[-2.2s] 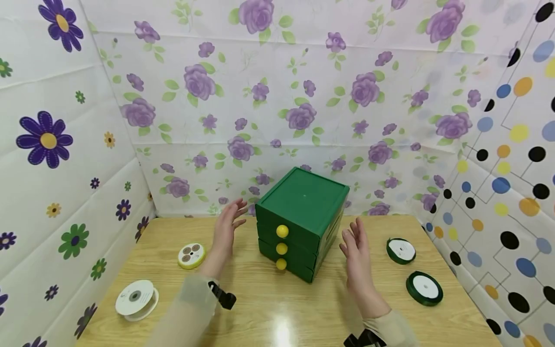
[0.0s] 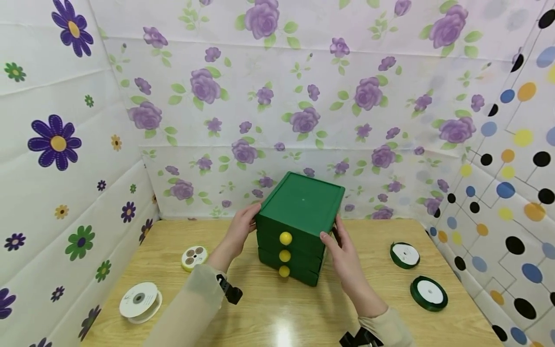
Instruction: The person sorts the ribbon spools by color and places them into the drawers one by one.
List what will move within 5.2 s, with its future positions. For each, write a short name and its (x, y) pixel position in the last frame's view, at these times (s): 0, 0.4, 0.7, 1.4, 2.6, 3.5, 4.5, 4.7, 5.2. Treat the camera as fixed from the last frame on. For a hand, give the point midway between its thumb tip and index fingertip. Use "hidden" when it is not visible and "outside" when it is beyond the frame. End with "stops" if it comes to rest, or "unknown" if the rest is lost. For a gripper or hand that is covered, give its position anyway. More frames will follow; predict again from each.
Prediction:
right hand: (325, 219) (323, 216) (323, 212) (321, 207) unknown

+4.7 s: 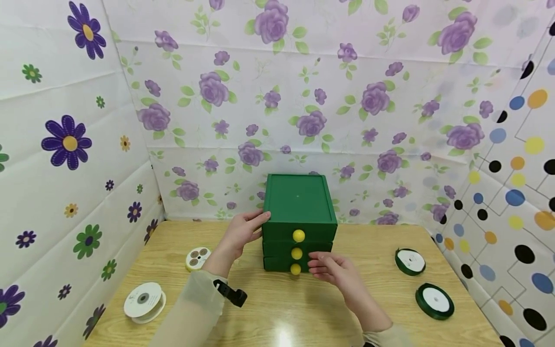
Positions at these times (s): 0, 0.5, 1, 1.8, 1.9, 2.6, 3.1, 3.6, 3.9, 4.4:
green drawer with yellow knob: (299, 232) (299, 232) (299, 231) (299, 232) (299, 232) (300, 240) (301, 244) (301, 248) stops
right hand: (310, 252) (299, 243) (295, 236) (295, 236) (295, 237) (296, 248) (297, 256) (298, 267) (299, 272) (299, 276)

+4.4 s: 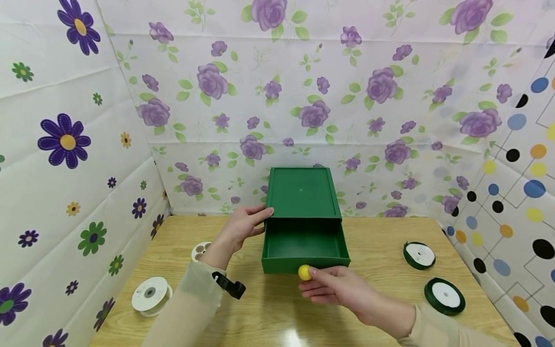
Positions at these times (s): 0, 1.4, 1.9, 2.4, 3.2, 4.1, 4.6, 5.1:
right hand: (301, 272) (375, 272) (415, 277) (424, 286) stops

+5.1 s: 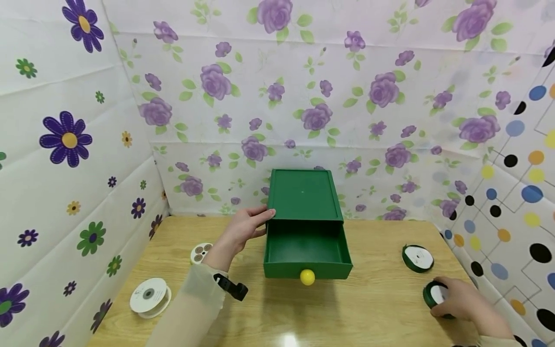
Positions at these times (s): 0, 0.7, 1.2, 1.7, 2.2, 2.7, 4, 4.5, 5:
green ribbon spool: (441, 298) (440, 298) (431, 290) (411, 272) (395, 257) (381, 248) (316, 233) (304, 241) (300, 241)

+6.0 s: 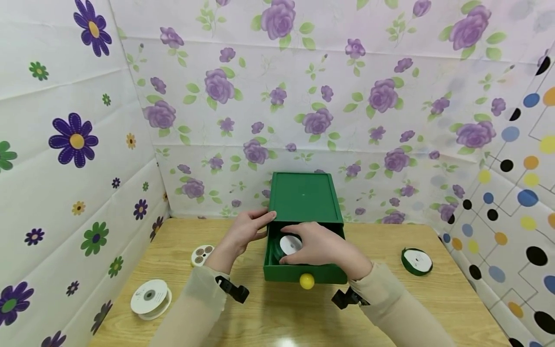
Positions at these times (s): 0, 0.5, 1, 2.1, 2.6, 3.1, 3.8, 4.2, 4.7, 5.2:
right hand: (276, 243) (276, 245) (276, 247) (275, 248) (278, 242) (289, 234) (311, 227) (332, 218) (347, 223) (361, 232)

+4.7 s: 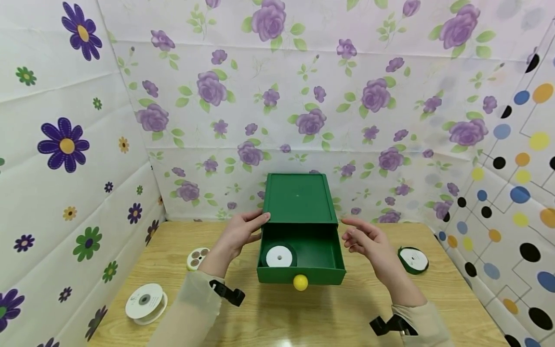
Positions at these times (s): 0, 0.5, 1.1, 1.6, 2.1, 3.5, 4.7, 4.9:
right hand: (341, 223) (356, 231) (369, 244) (388, 250) (398, 252) stops

